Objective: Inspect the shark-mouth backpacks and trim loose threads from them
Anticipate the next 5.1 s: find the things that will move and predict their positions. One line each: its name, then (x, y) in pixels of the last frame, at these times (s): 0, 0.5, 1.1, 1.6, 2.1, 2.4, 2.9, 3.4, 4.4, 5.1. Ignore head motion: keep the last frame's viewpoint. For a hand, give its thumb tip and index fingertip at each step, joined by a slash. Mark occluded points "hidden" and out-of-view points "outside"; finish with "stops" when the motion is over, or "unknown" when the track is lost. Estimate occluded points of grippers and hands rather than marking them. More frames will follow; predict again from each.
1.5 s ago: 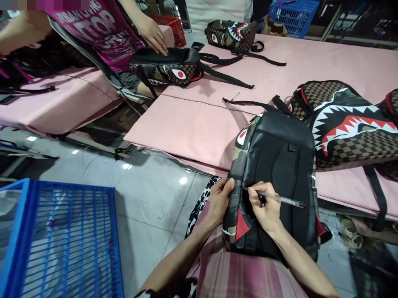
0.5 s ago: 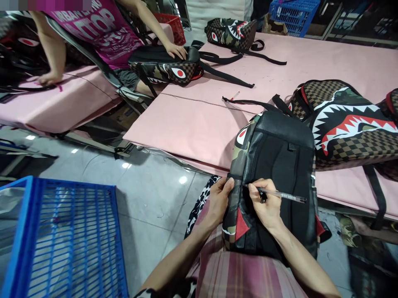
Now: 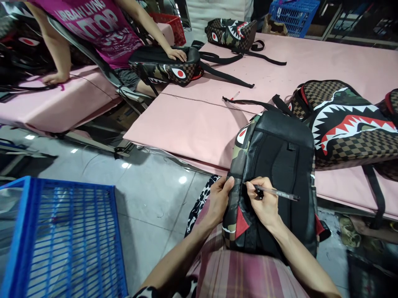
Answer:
clear pen with black grip: (274, 191) (276, 185) (271, 191) (273, 190) (272, 191) (268, 192) (273, 191) (268, 193) (266, 184) (270, 182)

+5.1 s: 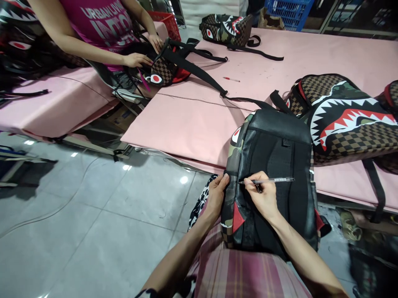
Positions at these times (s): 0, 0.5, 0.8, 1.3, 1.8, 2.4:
clear pen with black grip: (268, 180) (267, 184) (266, 184) (266, 187) (262, 190) (260, 190)
right hand: (246, 180)/(247, 185) (244, 180)/(246, 184) (243, 181)/(245, 184) (243, 183)/(245, 186) (242, 186)/(244, 193) (242, 187)/(244, 192)

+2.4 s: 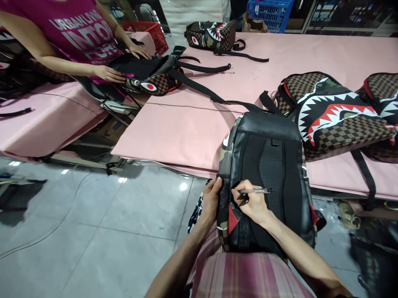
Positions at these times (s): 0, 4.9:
shark-mouth backpack with black padded back: (264, 184) (231, 184)
right hand: (235, 190)/(237, 195) (279, 189)/(273, 189)

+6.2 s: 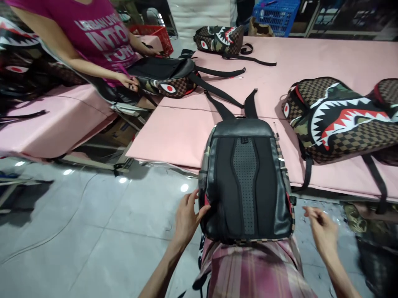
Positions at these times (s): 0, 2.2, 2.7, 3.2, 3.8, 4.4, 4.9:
shark-mouth backpack with black padded back: (246, 180) hidden (249, 179) (250, 173) (248, 176) (243, 171) (241, 170)
small dark thread snips: (317, 217) hidden (303, 225) (305, 202) (307, 204) (302, 200) (301, 201)

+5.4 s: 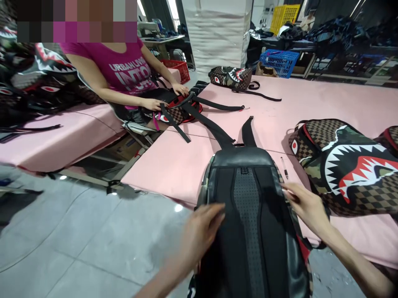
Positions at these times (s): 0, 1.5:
shark-mouth backpack with black padded back: (250, 228) (246, 187)
right hand: (286, 195)/(280, 188) (253, 134)/(259, 137)

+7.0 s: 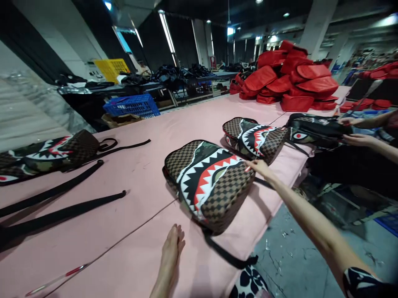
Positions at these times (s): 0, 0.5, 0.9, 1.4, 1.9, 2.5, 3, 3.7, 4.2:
checkered shark-mouth backpack: (208, 182) (230, 231) outside outside outside outside outside outside outside
right hand: (246, 163)/(247, 169) outside outside/(269, 291) outside/(262, 288) outside/(267, 296) outside outside outside unknown

